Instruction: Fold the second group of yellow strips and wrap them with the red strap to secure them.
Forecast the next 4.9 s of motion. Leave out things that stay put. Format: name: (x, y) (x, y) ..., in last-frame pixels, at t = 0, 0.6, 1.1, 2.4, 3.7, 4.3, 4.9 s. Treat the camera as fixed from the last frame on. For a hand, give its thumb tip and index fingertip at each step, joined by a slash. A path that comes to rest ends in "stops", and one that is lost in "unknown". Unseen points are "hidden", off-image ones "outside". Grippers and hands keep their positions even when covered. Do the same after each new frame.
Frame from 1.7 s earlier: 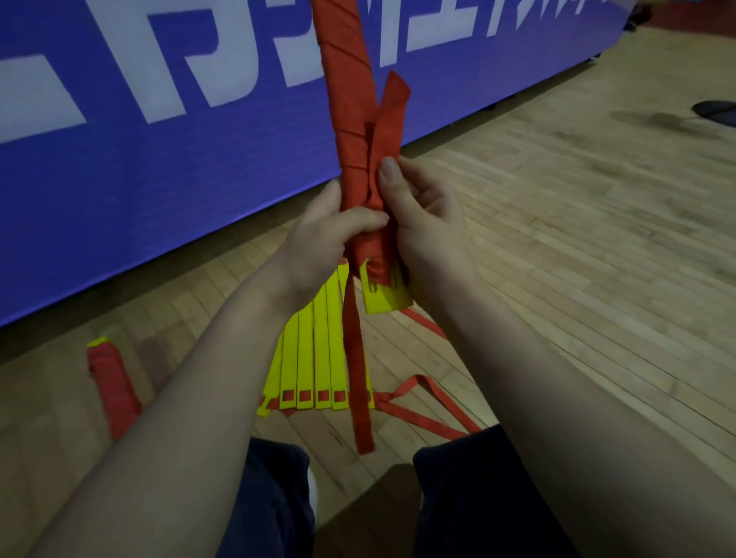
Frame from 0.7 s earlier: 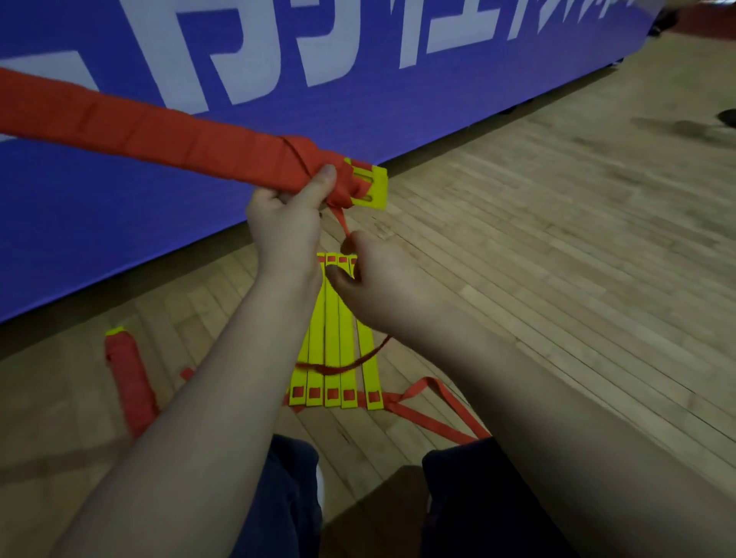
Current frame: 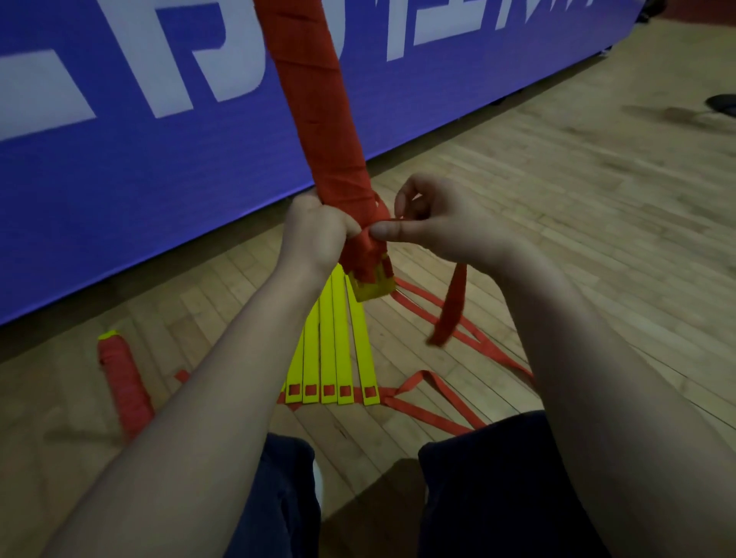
red-wrapped bundle of yellow strips: (322, 109) (377, 131) (391, 128) (448, 129) (444, 116) (462, 125) (372, 155)
left hand: (358, 236)/(357, 219) (367, 222)/(383, 224) (379, 207)/(386, 215) (332, 146)/(397, 209) (406, 201)/(408, 166) (402, 215)/(434, 244) (355, 187)/(374, 192)
right hand: (369, 233)/(395, 217) (378, 242)/(370, 246) (370, 233)/(364, 233) (410, 185)/(409, 193) (455, 169)/(443, 189) (433, 150)/(436, 161) (376, 209)/(360, 228)

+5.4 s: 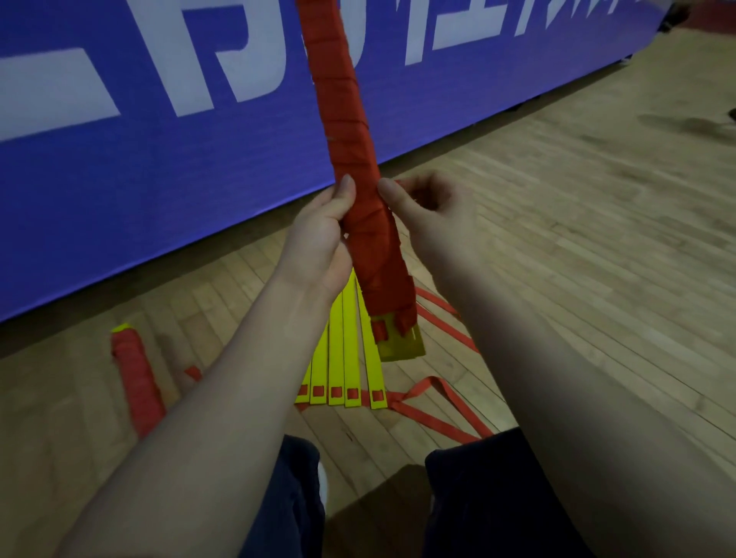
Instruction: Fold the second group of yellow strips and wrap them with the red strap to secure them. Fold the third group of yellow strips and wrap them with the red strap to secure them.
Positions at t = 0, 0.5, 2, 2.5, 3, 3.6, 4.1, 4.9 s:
red-wrapped bundle of yellow strips: (355, 167) (319, 163) (106, 405) (101, 442) (98, 422) (148, 391) stops
yellow strips with red strap: (337, 337) (337, 337) (337, 337) (337, 337) (337, 337) (337, 337) (335, 322) (342, 328)
left hand: (350, 183)/(371, 182) (345, 196)/(353, 191) unknown
right hand: (380, 183)/(391, 196) (352, 215)/(350, 200) (140, 440)/(144, 423) (114, 490)/(120, 485) (165, 444)/(168, 443) (343, 307)/(346, 313) (378, 341)/(383, 343) (386, 366)/(388, 364)

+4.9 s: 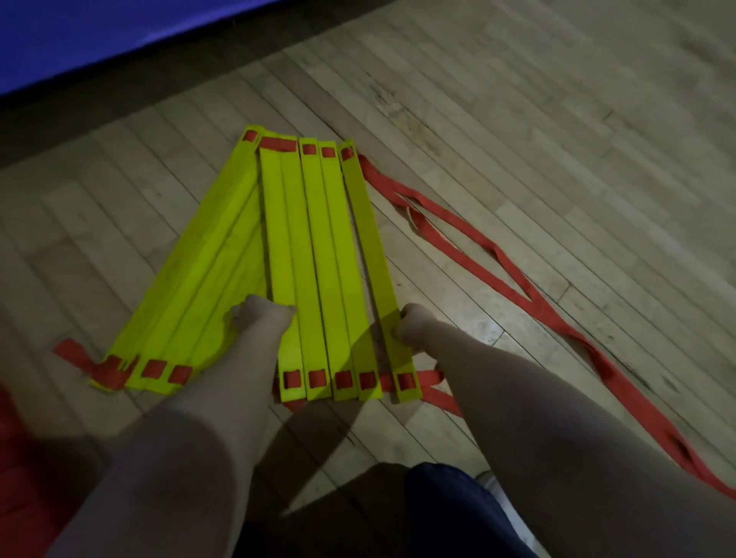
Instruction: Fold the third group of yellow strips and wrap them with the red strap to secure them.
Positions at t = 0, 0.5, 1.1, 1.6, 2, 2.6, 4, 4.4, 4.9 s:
yellow strips with red strap: (325, 267) (346, 280) (363, 283) (354, 285) (349, 289) (353, 289) (317, 271) (382, 293) (317, 234)
left hand: (294, 307)/(260, 312) (314, 299)/(314, 303) (354, 296)/(344, 304) (364, 256)/(328, 277) (360, 302)/(347, 311) (365, 271)/(362, 303) (332, 298)/(326, 301) (385, 359)/(388, 357) (339, 287)/(326, 271)
right hand: (398, 331)/(398, 324) (402, 319)/(405, 331) (386, 309)/(370, 325) (374, 323)/(361, 327) (367, 304)/(360, 332) (361, 291)/(363, 310) (389, 320)/(377, 320) (378, 216)/(382, 230) (347, 454)/(316, 432)

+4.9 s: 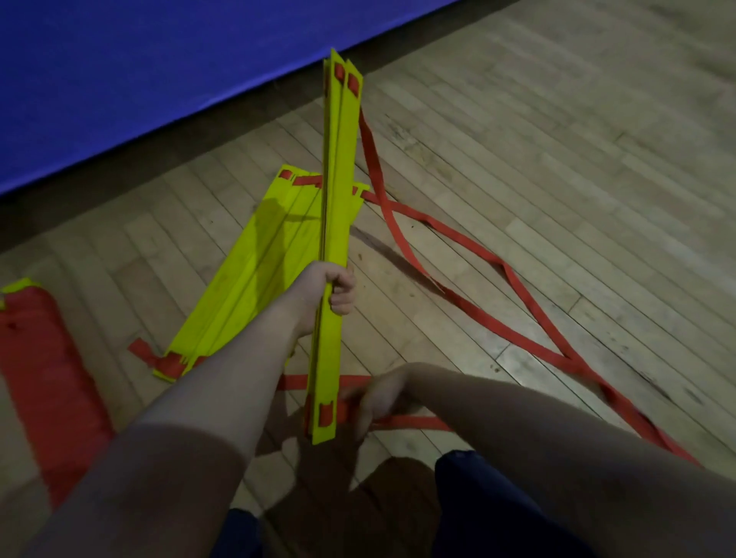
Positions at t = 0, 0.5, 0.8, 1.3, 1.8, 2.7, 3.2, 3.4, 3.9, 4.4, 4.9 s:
yellow strips with red strap: (335, 247) (336, 282) (334, 307) (362, 318) (371, 322) (333, 326) (338, 335) (335, 333) (325, 330) (310, 320) (317, 313)
left hand: (351, 290)/(341, 276) (358, 294)/(347, 308) (354, 320)/(355, 342) (388, 322)/(356, 365) (377, 377)/(362, 378) (363, 323)/(355, 322) (378, 328)/(387, 334) (413, 275)/(405, 251) (400, 251)/(394, 239) (378, 219)/(371, 223) (391, 224)/(384, 230)
right hand: (358, 435)/(333, 419) (372, 341)/(391, 338) (382, 295)/(396, 285) (402, 271)/(398, 216) (419, 292)/(421, 267) (378, 268)/(350, 202) (401, 252)/(395, 207) (397, 245)/(394, 215) (382, 231)/(382, 172) (409, 222)/(392, 188) (405, 220)/(407, 216)

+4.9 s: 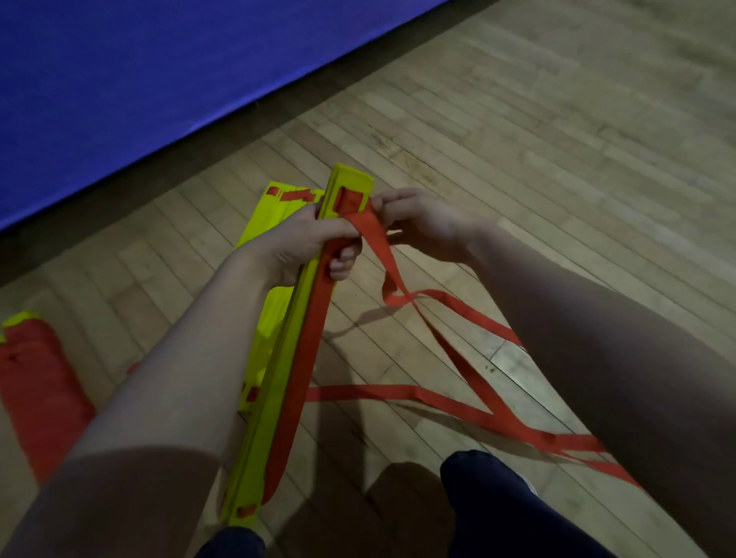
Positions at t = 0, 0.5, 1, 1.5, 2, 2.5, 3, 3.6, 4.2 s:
yellow strips with red strap: (299, 328) (259, 260) (311, 438) (240, 490) outside outside outside hidden hidden
left hand: (366, 235)/(357, 243) (345, 10)/(335, 47) outside (317, 148)/(338, 145) unknown
right hand: (379, 231)/(381, 227) (398, 57)/(370, 30) unknown

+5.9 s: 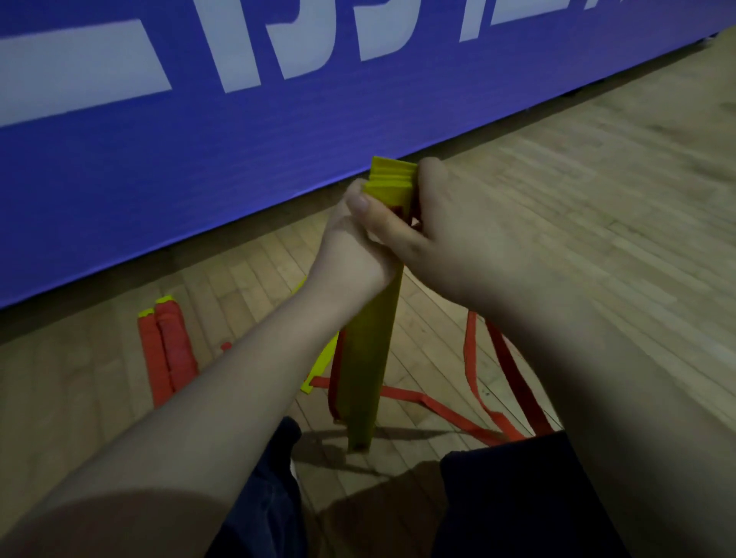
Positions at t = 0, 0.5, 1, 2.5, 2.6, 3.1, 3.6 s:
yellow strips with red strap: (370, 316) (378, 352) (408, 317) (356, 311) (357, 311) (338, 311) (377, 228)
right hand: (348, 194)/(408, 203) (393, 145)/(425, 202) (439, 120)/(438, 176) (432, 164)/(441, 165) (453, 137)/(444, 163) (427, 173)/(421, 208) (386, 159)/(415, 195)

